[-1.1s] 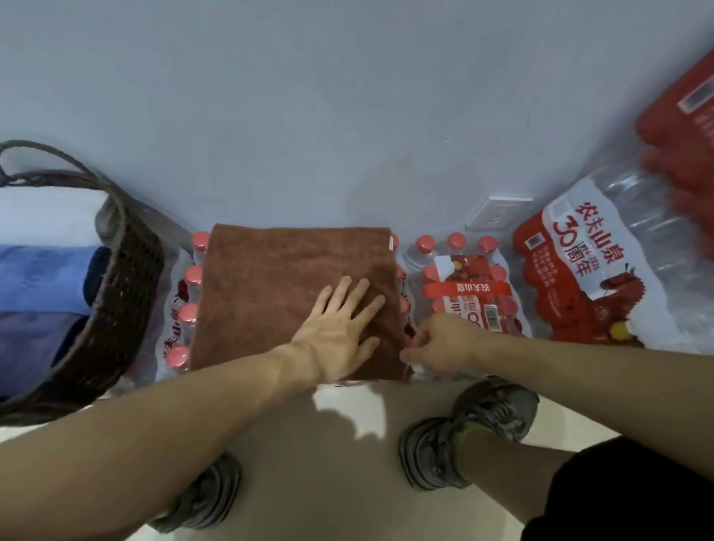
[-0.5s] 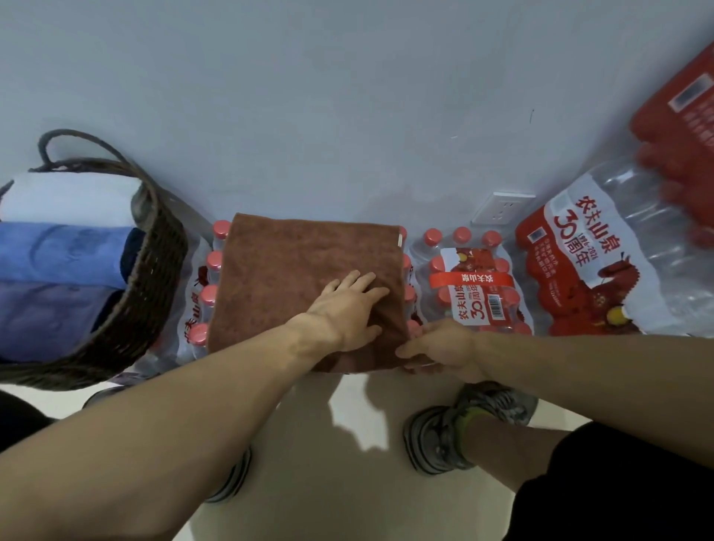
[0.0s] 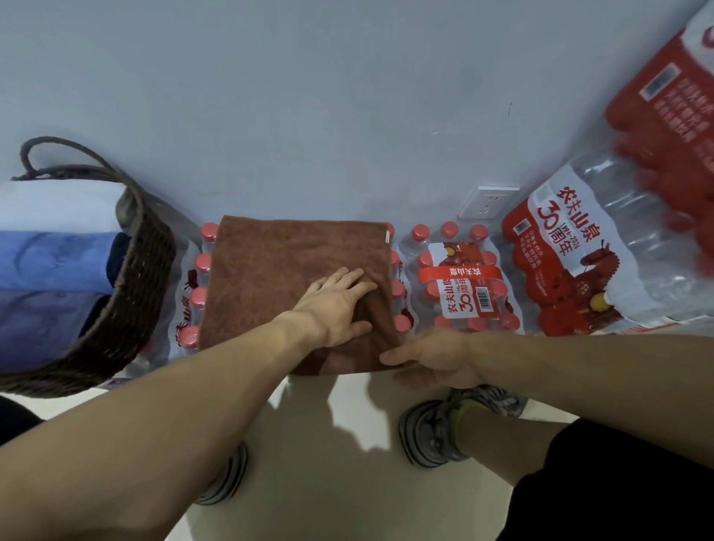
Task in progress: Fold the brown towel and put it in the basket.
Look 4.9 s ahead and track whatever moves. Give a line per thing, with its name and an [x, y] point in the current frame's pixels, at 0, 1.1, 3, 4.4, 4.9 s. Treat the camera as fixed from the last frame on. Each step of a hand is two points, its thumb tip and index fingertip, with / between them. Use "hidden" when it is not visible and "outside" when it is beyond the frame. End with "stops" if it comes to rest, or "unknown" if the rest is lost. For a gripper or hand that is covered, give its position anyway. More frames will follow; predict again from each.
brown towel: [299, 292] [306, 261] [268, 261] [273, 290] [250, 264]
left hand: [370, 325]/[374, 280] [216, 251]/[221, 255] [261, 279]/[260, 256] [280, 300]/[277, 284] [236, 303]/[231, 279]
right hand: [380, 363]/[381, 361] [395, 246]/[393, 249] [276, 269]/[294, 273] [279, 284]/[277, 263] [270, 283]/[264, 242]

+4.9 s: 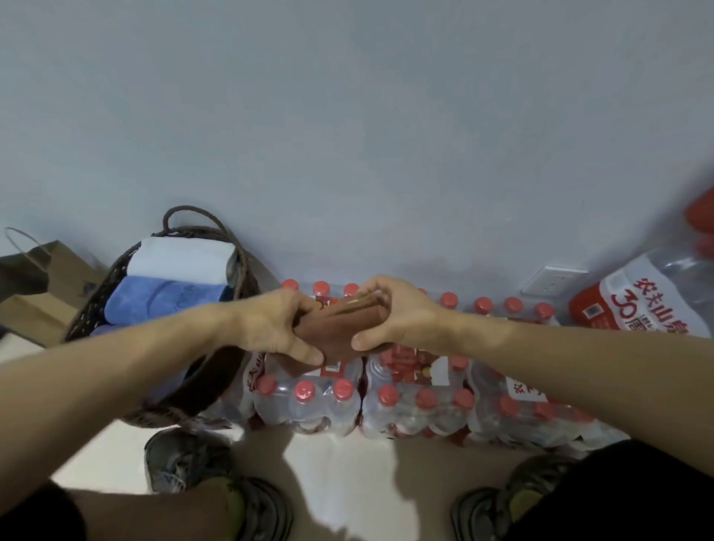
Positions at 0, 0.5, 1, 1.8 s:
brown towel: [338, 328] [166, 284] [122, 354] [130, 352]
left hand: [323, 363]/[319, 339] [151, 259]/[171, 267] [112, 328]/[114, 326] [92, 353]/[98, 334]
right hand: [355, 348]/[351, 308] [196, 266]/[196, 280] [148, 346]/[190, 340] [151, 377]/[161, 329]

